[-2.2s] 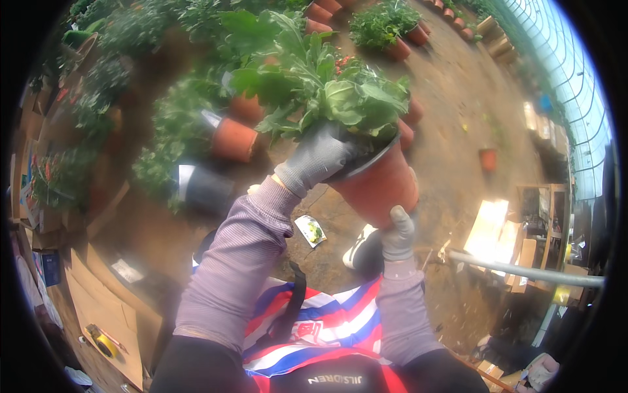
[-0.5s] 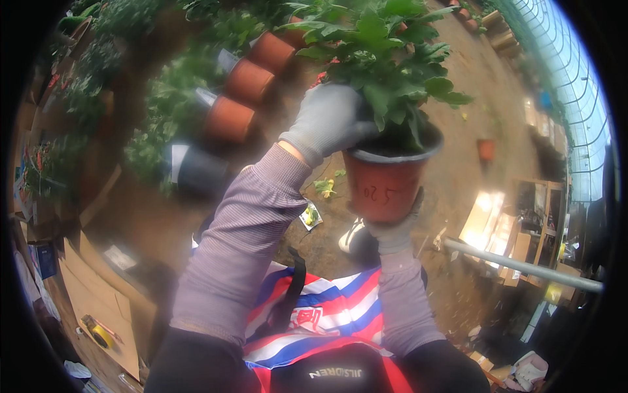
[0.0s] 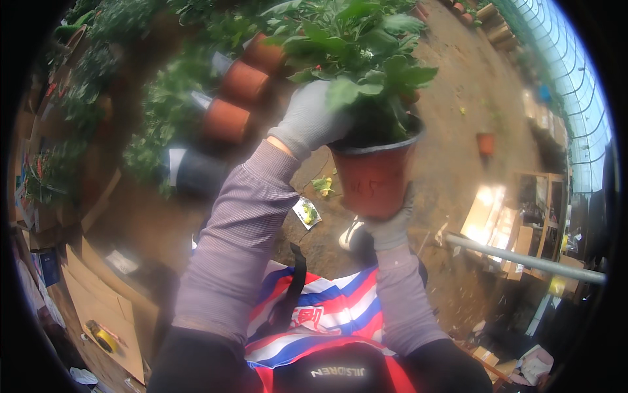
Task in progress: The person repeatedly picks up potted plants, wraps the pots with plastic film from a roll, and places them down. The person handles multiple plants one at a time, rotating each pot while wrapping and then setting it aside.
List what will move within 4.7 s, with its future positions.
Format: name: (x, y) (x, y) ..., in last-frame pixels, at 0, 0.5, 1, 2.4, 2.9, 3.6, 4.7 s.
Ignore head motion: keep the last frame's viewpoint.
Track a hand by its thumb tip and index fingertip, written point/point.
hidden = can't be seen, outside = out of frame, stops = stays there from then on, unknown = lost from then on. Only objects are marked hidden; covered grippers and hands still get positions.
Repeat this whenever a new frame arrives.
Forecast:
leafy plant in orange pot: (373, 152) (398, 148) (383, 153) (351, 127) (347, 134) (358, 148) (422, 127)
left hand: (345, 108)/(347, 100) (346, 127)/(347, 118) (342, 118)/(350, 110) (335, 108)/(336, 104) (356, 147)/(353, 129) (354, 134)/(350, 123) (388, 126)/(398, 123)
right hand: (417, 182)/(383, 158) (427, 176)/(397, 148) (403, 181)/(394, 144) (372, 124)/(374, 115) (346, 129)/(365, 119) (368, 121)/(387, 100) (356, 183)/(346, 180)

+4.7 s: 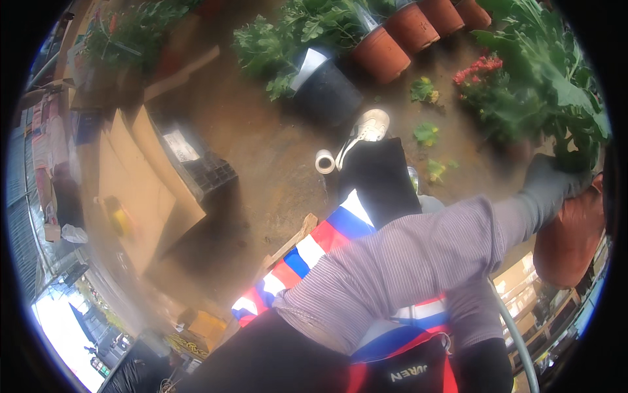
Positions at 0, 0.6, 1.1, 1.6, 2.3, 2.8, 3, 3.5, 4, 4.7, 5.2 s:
leafy plant in orange pot: (571, 201) (566, 196) (503, 66) (510, 97) (514, 114) (512, 109) (513, 110) (512, 114) (521, 106) (535, 111) (531, 111)
roll of plastic film: (325, 162) (325, 161) (482, 196) (538, 198) (542, 213) (527, 199) (520, 206) (518, 198) (521, 198) (522, 190) (584, 241)
left hand: (556, 181)/(557, 180) (566, 165)/(571, 176) (493, 22)/(497, 26) (507, 73)/(494, 63) (521, 99)/(520, 105) (508, 91)/(510, 100) (500, 82)/(505, 94) (517, 128)/(507, 112) (518, 78)/(537, 103) (532, 110)/(541, 115) (526, 96)/(528, 95)
right hand: (478, 190)/(468, 180) (422, 212)/(420, 207) (482, 213)/(492, 201) (546, 187)/(559, 180) (539, 175)/(555, 142) (542, 151)/(546, 146) (533, 176)/(534, 167) (528, 166)/(535, 165) (543, 131)/(547, 138) (510, 200)/(538, 162) (561, 203)/(589, 185)

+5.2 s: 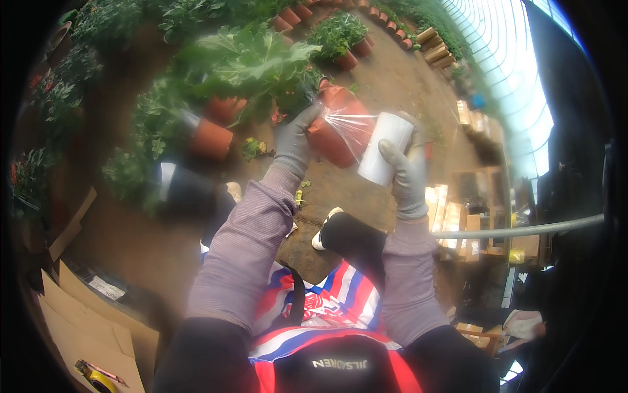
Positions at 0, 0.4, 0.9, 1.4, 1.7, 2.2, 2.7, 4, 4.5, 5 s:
leafy plant in orange pot: (324, 113) (317, 118) (337, 141) (333, 151) (326, 132) (331, 137) (352, 142) (326, 141) (362, 130) (351, 145)
roll of plastic film: (385, 148) (333, 222) (381, 98) (356, 108) (324, 215) (417, 114) (394, 141) (375, 159) (406, 123) (378, 112)
left hand: (313, 107)/(318, 104) (300, 117)/(302, 114) (320, 140)/(325, 128) (325, 136)/(337, 127) (311, 128)/(312, 121) (321, 139)/(326, 126) (334, 129)/(335, 122) (320, 137)/(325, 129) (343, 147)/(332, 117) (352, 152)/(336, 115)
right hand: (373, 145)/(395, 114) (335, 226)/(328, 211) (388, 120)/(378, 108) (354, 135)/(357, 117) (320, 222)/(337, 195) (393, 145)/(399, 130) (388, 153)/(377, 141) (365, 170)/(366, 166) (389, 135)/(387, 125) (365, 135)/(375, 117)

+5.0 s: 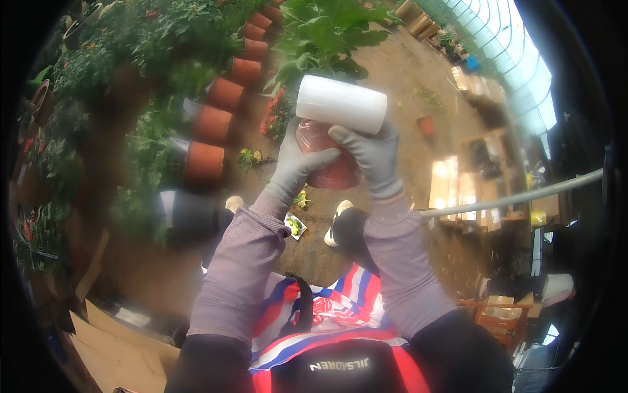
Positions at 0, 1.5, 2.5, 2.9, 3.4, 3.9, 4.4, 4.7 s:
leafy plant in orange pot: (329, 142) (303, 124) (179, 265) (176, 278) (189, 271) (199, 338) (221, 350) (222, 352)
roll of plastic film: (341, 104) hidden (290, 184) stops
plant label card with flower picture: (294, 226) (294, 226) (299, 234) (260, 185) (209, 246) (237, 349) hidden hidden
left hand: (333, 149)/(312, 113) (269, 133)/(282, 117) (182, 284)/(174, 280) (192, 298)/(183, 291) (204, 284)/(194, 265) (247, 364)/(226, 348) (247, 368)/(232, 363) (243, 371)/(234, 376)
right hand: (335, 131)/(343, 110) (326, 150)/(329, 148) (300, 220)/(302, 212) (261, 184)/(263, 181) (197, 246)/(196, 243) (272, 200)/(267, 195) (261, 211)/(259, 207) (265, 211)/(263, 207)

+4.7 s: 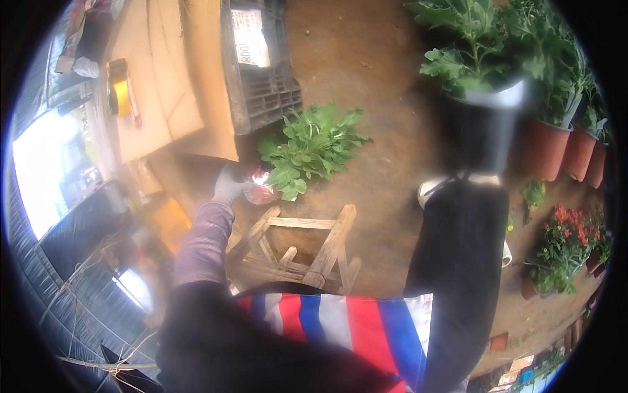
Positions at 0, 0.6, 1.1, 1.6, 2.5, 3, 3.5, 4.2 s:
leafy plant in orange pot: (272, 181) (284, 173) stops
leafy plant in black pot: (481, 120) (481, 120) (481, 120) (468, 110) (454, 134) (468, 145) (487, 169) (544, 286)
white paper label: (496, 96) (496, 96) (496, 96) (524, 149) (508, 196) stops
left hand: (252, 183)/(241, 168) (258, 195)/(258, 196) (478, 99)/(480, 57) (437, 74)/(419, 79) (440, 152)/(448, 107) (463, 132)/(459, 95) (472, 125)/(470, 122) (566, 266)/(576, 223)
right hand: (481, 223)/(483, 216) (470, 240)/(470, 235) (515, 169)/(532, 149) (534, 182)/(533, 172) (463, 161)/(487, 119) (477, 148)/(506, 132) (503, 170)/(524, 157) (564, 285)/(585, 275)

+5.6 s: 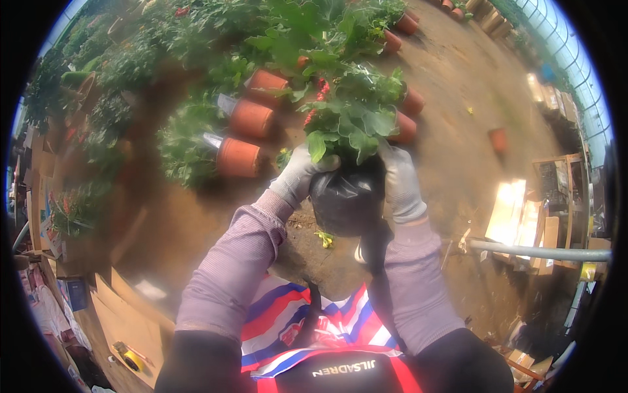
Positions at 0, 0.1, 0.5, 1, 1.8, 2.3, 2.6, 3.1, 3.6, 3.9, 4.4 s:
roll of plastic film: hidden hidden hidden hidden (329, 186) (224, 222) (224, 224) (213, 232) (224, 230) (224, 219) (225, 270)
leafy plant in black pot: (347, 177) (346, 179) (343, 211) (304, 155) (252, 144) (266, 126) (278, 124) (283, 149) (292, 153) (296, 144) (281, 132)
left hand: (340, 163)/(343, 142) (339, 161)/(337, 139) (346, 195)/(346, 166) (286, 136)/(281, 116) (204, 136)/(200, 116) (230, 118)/(232, 103) (238, 115)/(242, 101) (256, 126)/(266, 104) (268, 144)/(288, 132) (277, 137)/(289, 123) (251, 121)/(252, 111)
right hand: (375, 155)/(362, 145) (370, 163)/(360, 152) (348, 170)/(341, 152) (349, 144)/(335, 139) (326, 192)/(329, 180) (274, 206)/(272, 188) (272, 204)/(273, 193) (271, 138)/(276, 129) (266, 141)/(267, 121) (259, 116)/(267, 98) (275, 270)/(263, 239)

